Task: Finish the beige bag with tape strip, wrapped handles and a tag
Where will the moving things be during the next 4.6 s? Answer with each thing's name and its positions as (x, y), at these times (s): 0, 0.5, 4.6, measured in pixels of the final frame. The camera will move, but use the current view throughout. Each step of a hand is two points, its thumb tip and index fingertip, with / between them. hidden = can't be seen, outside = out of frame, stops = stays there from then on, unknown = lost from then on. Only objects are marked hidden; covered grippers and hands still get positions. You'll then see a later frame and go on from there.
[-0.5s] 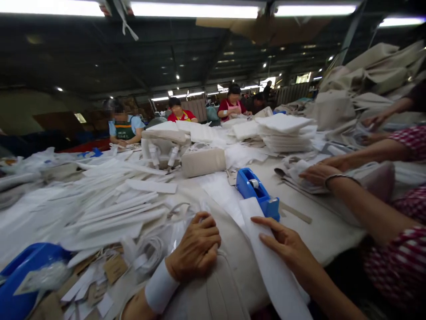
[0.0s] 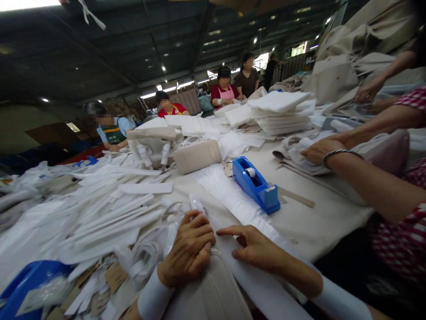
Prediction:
white foam wrapping strip: (250, 271) (243, 288) hidden
left hand: (208, 244)/(213, 253) (210, 245)/(213, 253) (115, 233)/(117, 217)
right hand: (236, 259)/(214, 237) (207, 240)/(198, 234) (105, 272)/(92, 252)

